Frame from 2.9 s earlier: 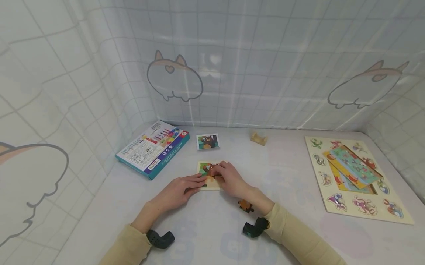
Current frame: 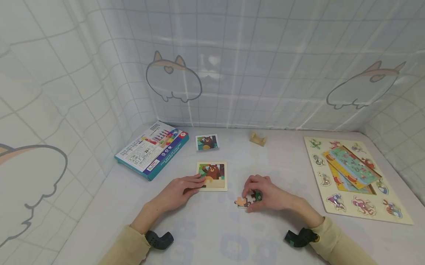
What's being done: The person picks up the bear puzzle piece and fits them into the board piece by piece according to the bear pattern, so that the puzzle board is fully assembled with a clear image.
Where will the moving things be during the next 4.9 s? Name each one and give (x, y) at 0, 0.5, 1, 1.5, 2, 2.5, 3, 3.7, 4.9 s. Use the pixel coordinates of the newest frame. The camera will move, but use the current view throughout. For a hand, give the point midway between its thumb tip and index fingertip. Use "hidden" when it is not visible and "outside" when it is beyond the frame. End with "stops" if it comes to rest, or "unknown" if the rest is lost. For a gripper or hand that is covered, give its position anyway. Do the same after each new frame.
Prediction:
orange and brown bear belly puzzle piece: (242, 202) (242, 201) (241, 196) (235, 188) (214, 182) (211, 182) stops
right hand: (240, 206) (240, 205) (239, 199) (232, 192) (212, 185) stops

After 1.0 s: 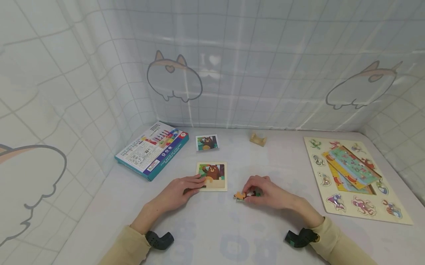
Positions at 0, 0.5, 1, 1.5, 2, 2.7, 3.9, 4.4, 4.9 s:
orange and brown bear belly puzzle piece: (241, 196) (235, 188) (214, 182) (211, 182) (211, 182) (210, 183) (211, 183) stops
right hand: (239, 200) (232, 193) (212, 186) (209, 185) stops

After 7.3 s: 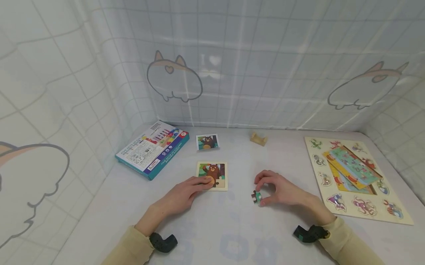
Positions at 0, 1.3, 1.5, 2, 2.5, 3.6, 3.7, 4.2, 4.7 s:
green and brown corner puzzle piece: (256, 197) (256, 196) (255, 195) (254, 192) (253, 190) (222, 182) stops
right hand: (253, 201) (253, 202) (252, 200) (252, 197) (250, 195) (216, 185) stops

